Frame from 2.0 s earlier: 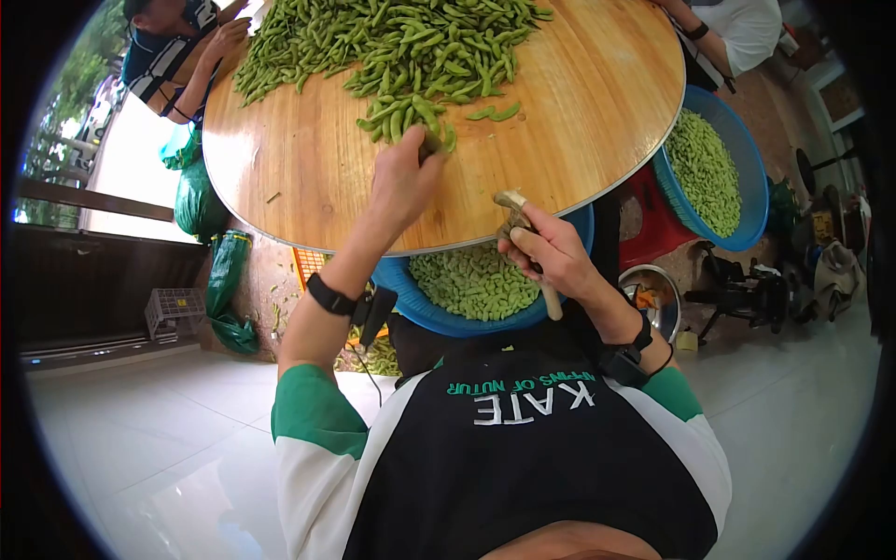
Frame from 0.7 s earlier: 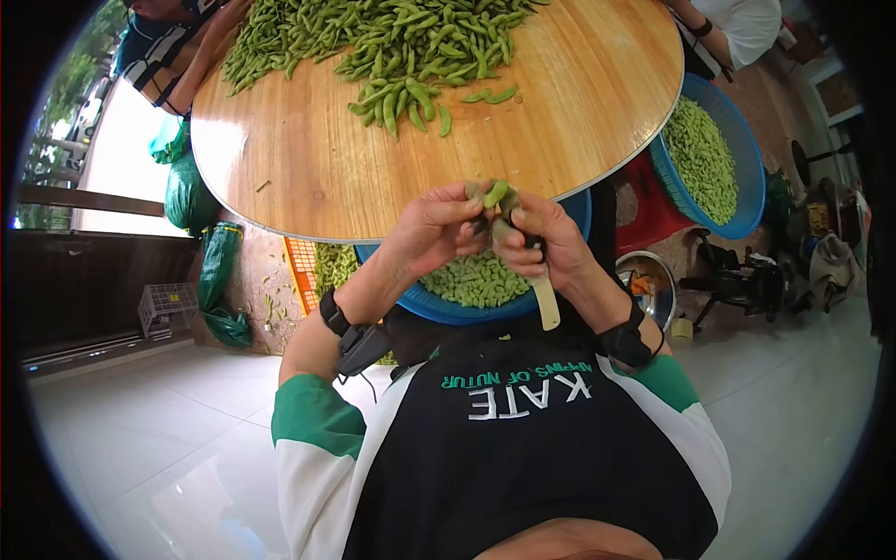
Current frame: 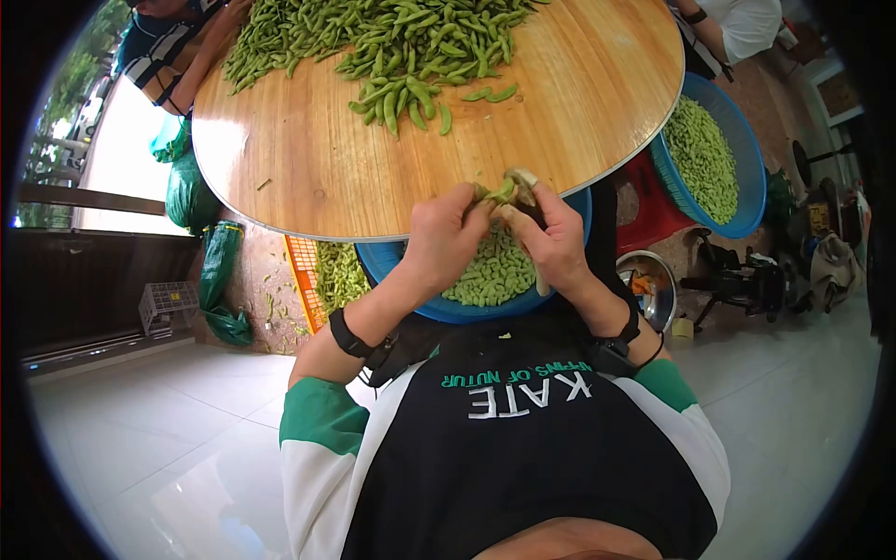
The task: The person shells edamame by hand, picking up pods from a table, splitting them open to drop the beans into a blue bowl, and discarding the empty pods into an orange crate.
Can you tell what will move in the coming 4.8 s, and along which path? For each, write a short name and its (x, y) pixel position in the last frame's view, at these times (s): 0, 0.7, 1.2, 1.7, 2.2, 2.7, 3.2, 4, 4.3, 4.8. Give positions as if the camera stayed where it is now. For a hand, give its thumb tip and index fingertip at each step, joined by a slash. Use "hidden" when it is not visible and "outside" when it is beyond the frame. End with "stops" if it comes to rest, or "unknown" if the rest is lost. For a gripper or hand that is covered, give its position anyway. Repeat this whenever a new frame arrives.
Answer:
small knife with pale handle: (540, 277) (527, 256) (550, 278) (537, 282) (539, 286) (538, 295) (544, 284) (533, 241) (525, 261) (539, 245)
green edamame pod: hidden hidden (375, 117) (485, 185) (494, 194) (495, 192) (498, 196) (501, 239) (497, 256) (502, 252)
left hand: (486, 207)/(481, 208) (346, 295)/(355, 285) (387, 125)/(369, 116) (469, 198)/(477, 193) (471, 199)/(479, 187) (480, 211)/(480, 193) (479, 206)/(492, 212) (490, 249)/(489, 254) (491, 254)/(500, 256) (490, 270)/(495, 250)
right hand: (507, 213)/(499, 194) (507, 260)/(505, 244) (515, 237)/(498, 208) (513, 212)/(483, 193) (518, 214)/(491, 199) (518, 207)/(496, 198) (523, 217)/(499, 205) (515, 231)/(516, 218) (507, 254)/(510, 242) (519, 246)/(519, 235)

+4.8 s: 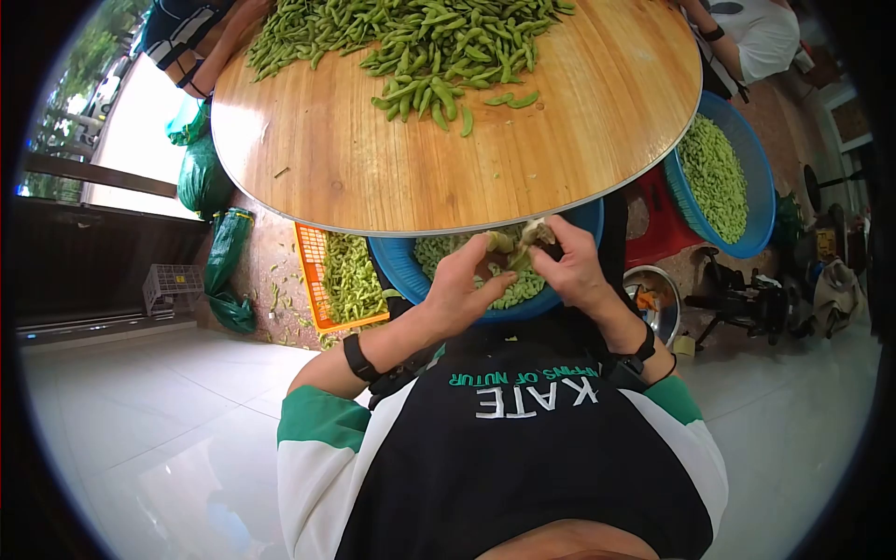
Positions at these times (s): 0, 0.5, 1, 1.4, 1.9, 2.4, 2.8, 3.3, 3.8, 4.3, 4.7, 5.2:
small knife with pale handle: (552, 251) (526, 265) (548, 284) (549, 294) (555, 297) (553, 303) (553, 289) (550, 245) (540, 257) (539, 263) (560, 296) (549, 279)
green edamame pod: hidden hidden (454, 123) (515, 190) (520, 207) (517, 203) (525, 204) (525, 233) (512, 253) hidden hidden hidden
left hand: (502, 272)/(509, 252) (372, 151)/(379, 141) (455, 143)/(446, 131) (500, 203)/(499, 200) (500, 209)/(499, 204) (502, 215)/(501, 209) (511, 221)/(505, 221) (518, 251)/(506, 250) (494, 255)/(503, 243) (400, 275)/(396, 272) (410, 108)/(397, 101) (466, 169)/(468, 176)
right hand: (532, 250)/(533, 239) (503, 273)/(499, 257) (530, 227)/(508, 199) (535, 223)/(506, 199) (542, 228)/(513, 211) (538, 221)/(513, 210) (527, 231)/(518, 210) (534, 236)/(535, 214) (528, 249)/(532, 237) (518, 264)/(512, 253) (523, 261)/(514, 246) (534, 218)/(509, 182)

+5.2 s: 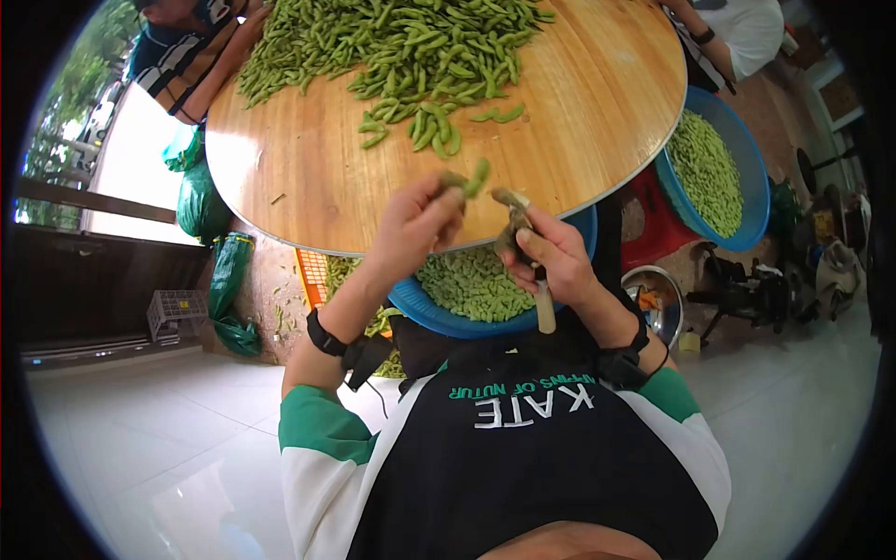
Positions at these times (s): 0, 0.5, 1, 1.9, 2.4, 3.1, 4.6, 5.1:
small knife with pale handle: (542, 291) (548, 302) (552, 310) (549, 250) (552, 296) (552, 313) (532, 304) (533, 263)
green edamame pod: (477, 178) (508, 211) (513, 222) (521, 230) (519, 262) (502, 246) (511, 245) (502, 260)
left hand: (454, 189)/(458, 196) (488, 223)/(500, 223) (486, 228)/(506, 228) (510, 255)/(500, 253) (519, 281)/(515, 255) (492, 256)/(498, 252) (499, 258)/(491, 257) (493, 268)/(492, 261)
right hand: (523, 233)/(498, 199) (533, 238)/(504, 212) (540, 240)/(511, 228) (524, 243)/(530, 207) (528, 249)/(526, 236) (522, 264)/(498, 242) (513, 253)/(509, 240) (517, 269)/(506, 254)

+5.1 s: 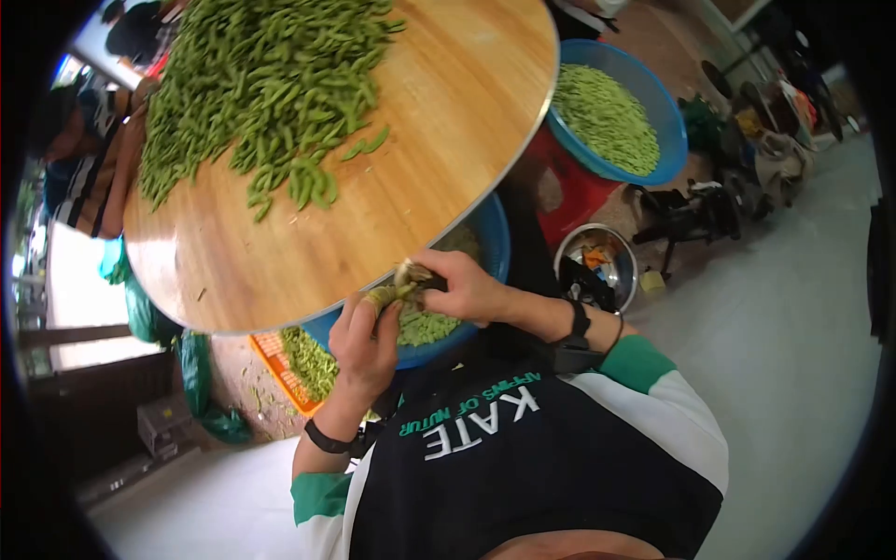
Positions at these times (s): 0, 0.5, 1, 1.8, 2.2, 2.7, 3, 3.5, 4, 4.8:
small knife with pale handle: (434, 283) (452, 318) (438, 317) (453, 327) (456, 329) (453, 311) (436, 268) (432, 275) (459, 308) (432, 295)
green edamame pod: (263, 210) (260, 212) (353, 233) (391, 261) (389, 250) (401, 251) (407, 261) (415, 274) (414, 289) (321, 331)
left hand: (393, 302)/(388, 297) (256, 235)/(250, 225) (337, 258)/(336, 257) (364, 277)/(367, 273) (372, 272)/(363, 258) (389, 272)/(389, 269) (390, 283)/(387, 282) (403, 303)/(403, 300) (393, 306)/(394, 298) (297, 328)/(304, 314)
right hand: (420, 294)/(404, 284) (408, 292)/(382, 276) (389, 266)/(363, 251) (410, 275)/(379, 271) (410, 262)/(381, 256) (403, 268)/(389, 247) (405, 271)/(400, 253) (413, 275)/(405, 256) (411, 290)/(402, 278) (410, 307)/(401, 296)

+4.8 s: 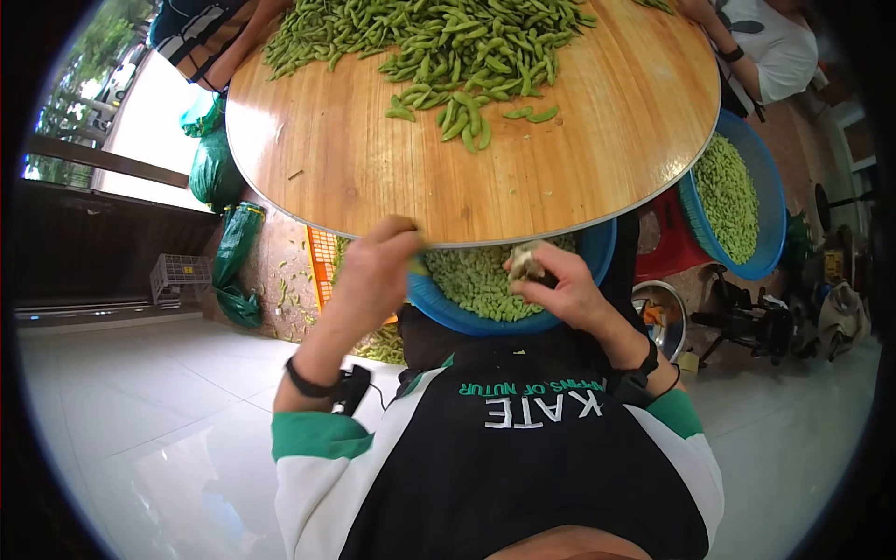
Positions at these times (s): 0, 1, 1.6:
small knife with pale handle: (545, 280) (549, 312) (550, 314)
green edamame pod: (400, 113) (394, 145) (509, 219)
left hand: (403, 251)/(418, 241) (395, 151)/(390, 134) (505, 234)/(509, 220)
right hand: (519, 282)/(515, 268) (529, 254)/(512, 241) (531, 246)/(509, 227)

